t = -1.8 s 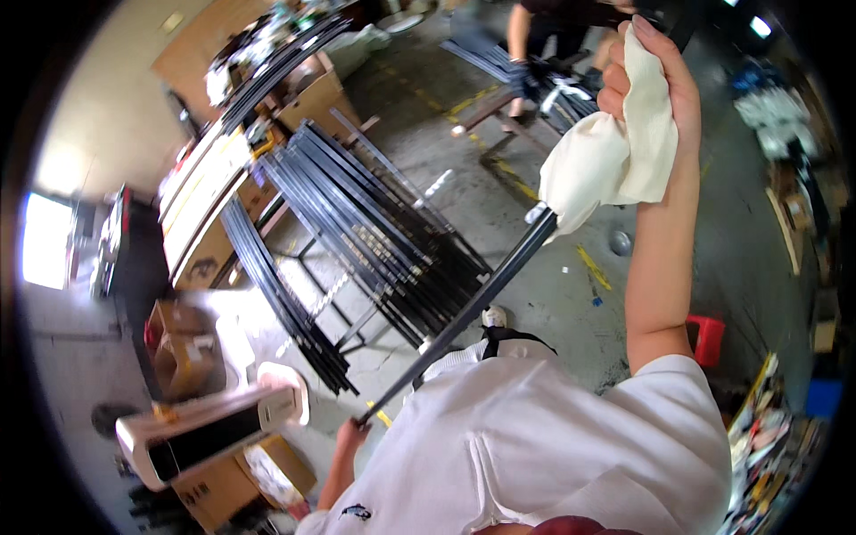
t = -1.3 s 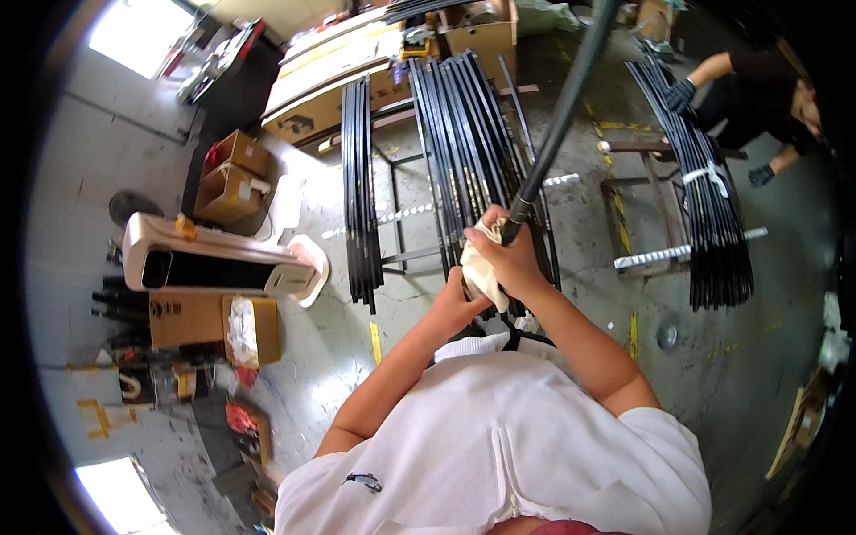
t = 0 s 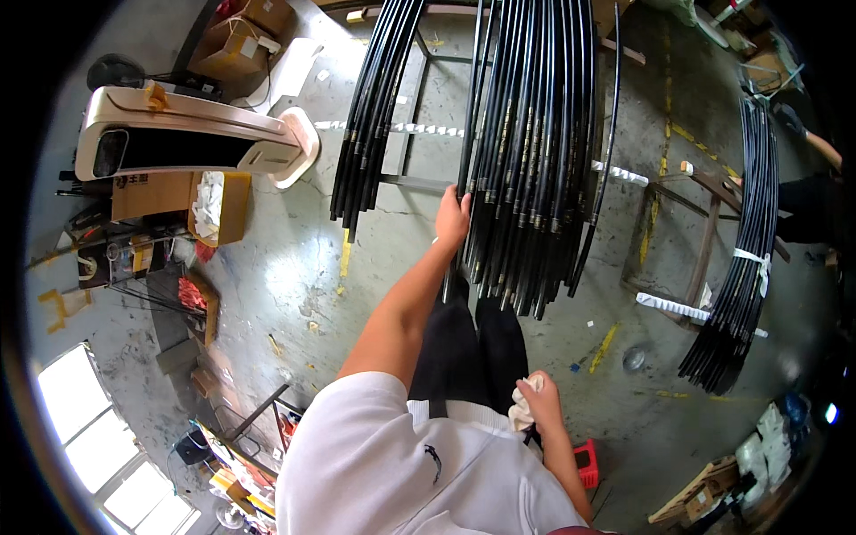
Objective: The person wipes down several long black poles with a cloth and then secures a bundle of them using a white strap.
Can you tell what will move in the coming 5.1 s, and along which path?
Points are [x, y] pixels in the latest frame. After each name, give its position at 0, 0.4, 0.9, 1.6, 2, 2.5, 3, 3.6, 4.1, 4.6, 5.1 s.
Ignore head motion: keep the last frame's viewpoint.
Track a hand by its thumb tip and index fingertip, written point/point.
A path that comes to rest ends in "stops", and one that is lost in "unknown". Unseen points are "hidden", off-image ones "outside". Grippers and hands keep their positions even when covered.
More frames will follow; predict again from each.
cream wiping cloth: [523, 404] [503, 399] [434, 368] [460, 298] [399, 193] [602, 226] [806, 254] [816, 329] [610, 345] [762, 379] [755, 464]
long black pole: hidden hidden [353, 115] [334, 108] [536, 85] [620, 220] [592, 295] [614, 265] [676, 229] [751, 272] [789, 338]
left hand: [468, 194]/[458, 188] [471, 194]/[462, 178] [339, 199]/[331, 195] [330, 203]/[325, 211] [419, 262]/[406, 243] [321, 327]/[309, 325] [249, 364]/[238, 364] [323, 331]/[308, 324] [348, 314]/[334, 304] [343, 340]/[340, 329] [340, 363]/[346, 340]
right hand: [518, 383]/[526, 385] [505, 373]/[509, 376] [451, 381]/[444, 375] [487, 323]/[481, 292] [414, 234]/[422, 216] [669, 200]/[641, 193] unknown

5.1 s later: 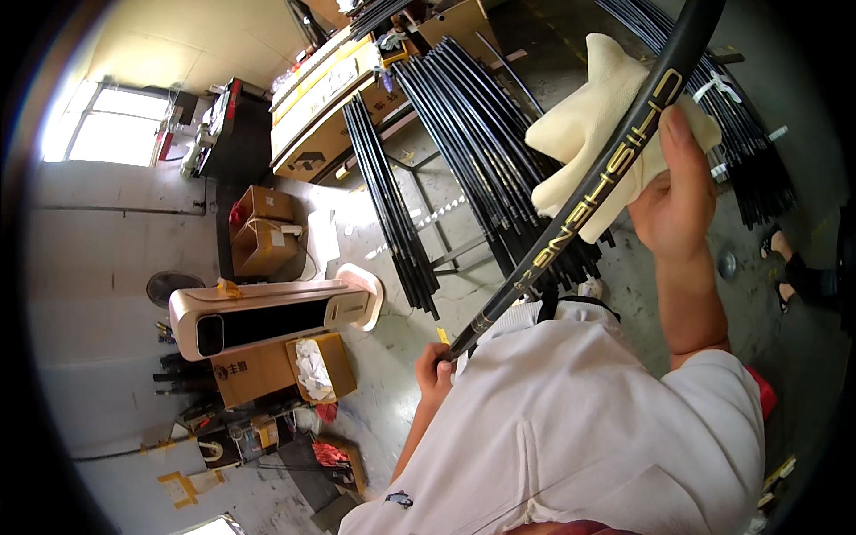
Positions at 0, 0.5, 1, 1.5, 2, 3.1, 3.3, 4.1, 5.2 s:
cream wiping cloth: [595, 127] [636, 146] [625, 159] [622, 163] [681, 105] [625, 151] [708, 88] [554, 219] [610, 294]
long black pole: [669, 80] [719, 97] [732, 109] [730, 105] [664, 165] [633, 137] [612, 193] [560, 43] [406, 223]
left hand: [445, 360]/[448, 353] [444, 362]/[450, 352] [445, 364]/[449, 354] [443, 362]/[446, 352] [470, 361]/[456, 347] [432, 348]/[422, 351] [413, 387]/[405, 388] [549, 282]/[536, 264] [425, 219]/[425, 222]
right hand: [670, 110]/[613, 74] [676, 189]/[639, 138] [657, 236]/[637, 149] [663, 211]/[639, 138] [766, 61]/[734, 31] [651, 92]/[635, 113] [742, 35]/[719, 48] [541, 195]/[542, 193] [599, 293]/[607, 291]

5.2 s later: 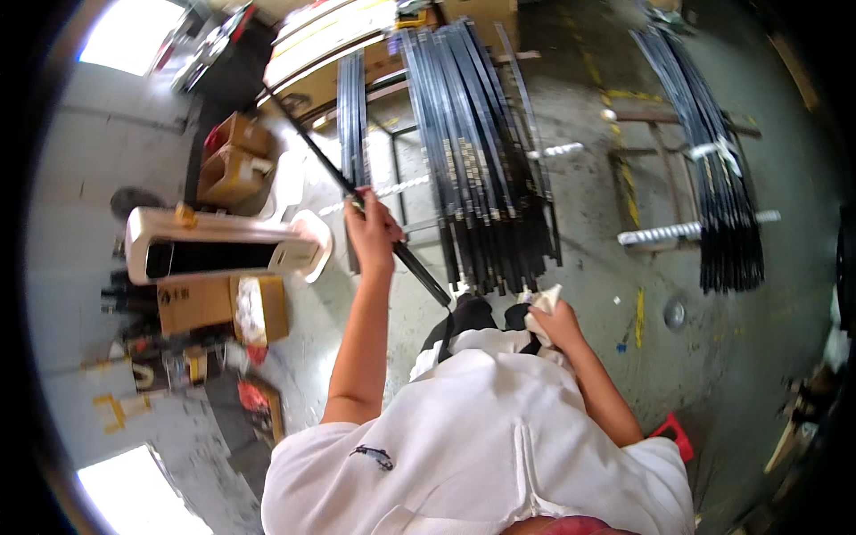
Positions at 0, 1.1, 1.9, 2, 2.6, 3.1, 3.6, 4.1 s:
cream wiping cloth: [542, 313] [543, 356] [518, 337] [513, 335] [494, 321] [442, 221] [483, 238] [602, 140]
long black pole: [354, 197] [440, 151] hidden hidden hidden hidden hidden hidden
long black pole: hidden hidden [347, 176] [349, 179] [308, 147] [435, 99] [522, 201] [506, 271]
left hand: [373, 197]/[374, 200] [473, 230]/[458, 206] [359, 247]/[353, 251] [361, 253]/[359, 259] [353, 261]/[355, 271] [422, 259]/[419, 254] [396, 355]/[383, 359] [335, 444]/[331, 447]
right hand: [531, 309]/[540, 309] [529, 361]/[537, 363] [507, 341]/[521, 338] [502, 341]/[516, 336] [490, 313]/[501, 315] [445, 227]/[438, 224] [499, 193]/[499, 208] [633, 88]/[611, 105]

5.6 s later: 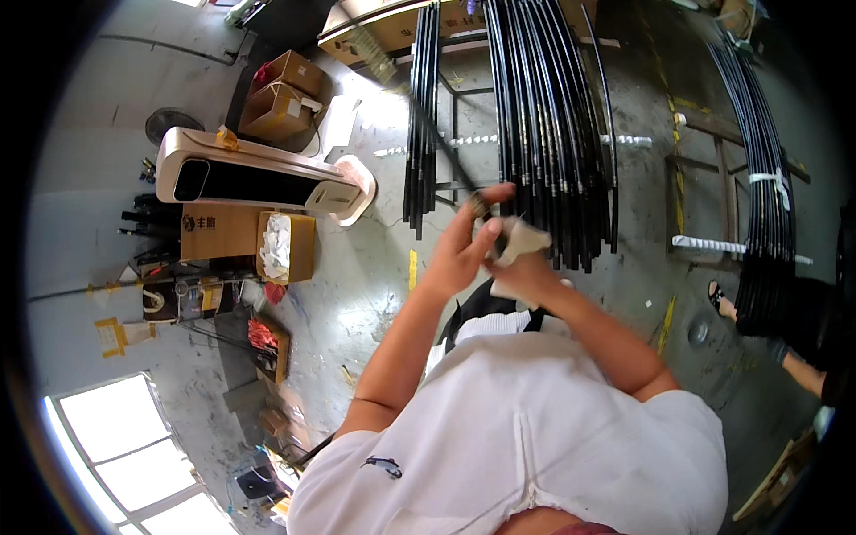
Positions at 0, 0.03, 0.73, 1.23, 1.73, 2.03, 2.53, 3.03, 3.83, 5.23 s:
cream wiping cloth: [519, 247] [513, 249] [588, 313] [567, 337] [556, 296] [558, 288] [551, 265] [453, 203] [722, 85] [530, 280]
long black pole: [421, 120] [398, 113] [469, 126] [490, 128] [490, 128] [490, 128] [490, 128] hidden hidden hidden
long black pole: hidden hidden hidden hidden [416, 138] [418, 140] [406, 135] [565, 97] [596, 192] [423, 135]
left hand: [500, 222]/[504, 193] [491, 214]/[497, 198] [485, 202]/[475, 200] [492, 200]/[479, 185] [410, 213]/[408, 221] [418, 210]/[417, 221] [407, 209]/[404, 218] [460, 229]/[455, 213] [325, 375]/[318, 374] [470, 166]/[475, 178]
right hand: [482, 261]/[491, 236] [478, 266]/[487, 242] [575, 310]/[586, 301] [561, 328]/[574, 321] [555, 280]/[566, 282] [558, 271]/[569, 275] [554, 251]/[560, 252] [467, 162]/[467, 171] [751, 54]/[736, 58] [515, 282]/[523, 278]

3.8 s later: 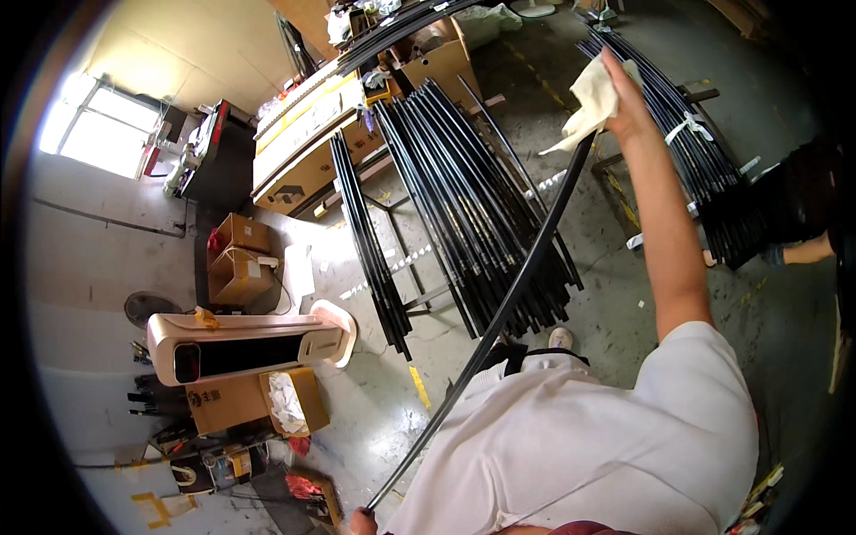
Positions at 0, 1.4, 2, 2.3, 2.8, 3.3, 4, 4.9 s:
cream wiping cloth: [591, 100] [515, 357] [592, 370] [578, 378] [554, 350] [547, 348] [403, 308] [605, 114]
long black pole: [532, 261] [372, 275] [432, 232] [434, 230] hidden hidden hidden hidden
long black pole: hidden hidden hidden hidden [367, 262] [369, 265] [436, 203] [538, 284]
left hand: [375, 503]/[368, 504] [418, 292]/[427, 300] [456, 281]/[446, 281] [466, 283]/[452, 271] [388, 335]/[383, 340] [397, 329]/[396, 334] [442, 340]/[433, 338] [395, 498]/[387, 499]
right hand: [602, 49]/[592, 64] [502, 365]/[509, 357] [583, 375]/[593, 369] [569, 385]/[578, 379] [546, 353]/[557, 346] [541, 350]/[552, 345] [418, 308]/[423, 309] [614, 62]/[603, 76]

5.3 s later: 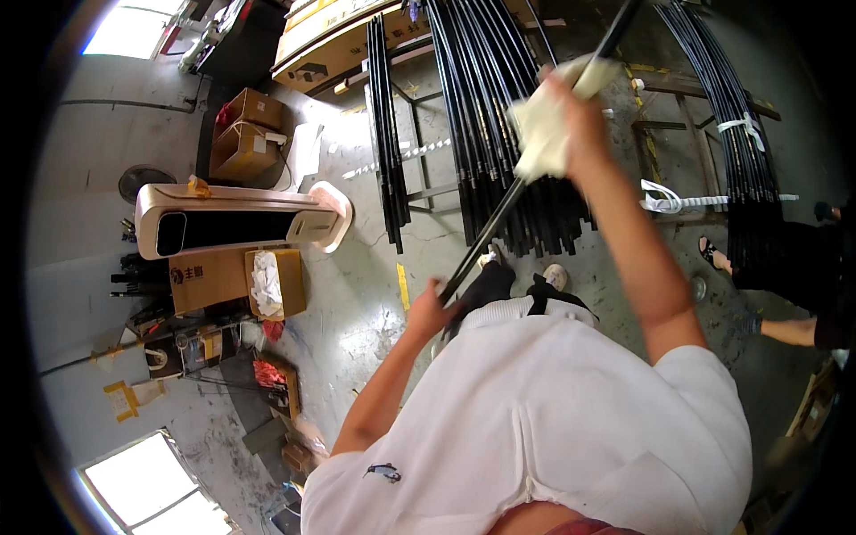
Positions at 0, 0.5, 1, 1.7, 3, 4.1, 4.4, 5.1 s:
cream wiping cloth: [548, 120] [518, 249] [560, 280] [555, 285] [480, 212] [713, 105] [668, 95] [536, 287]
long black pole: [535, 163] [452, 150] [410, 143] [442, 125] hidden hidden hidden hidden
long black pole: hidden hidden hidden hidden [394, 129] [584, 226] [576, 182] [459, 116]
left hand: [458, 304]/[437, 284] [505, 221]/[499, 202] [433, 201]/[428, 202] [424, 198]/[414, 190] [401, 226]/[397, 231] [348, 404]/[338, 403] [419, 349]/[399, 337] [524, 205]/[520, 207]
right hand: [547, 79]/[549, 83] [501, 258]/[506, 239] [550, 279]/[557, 271] [552, 279]/[560, 276] [494, 208]/[488, 212] [741, 63]/[725, 67] [695, 40]/[685, 51] [521, 294]/[525, 273]

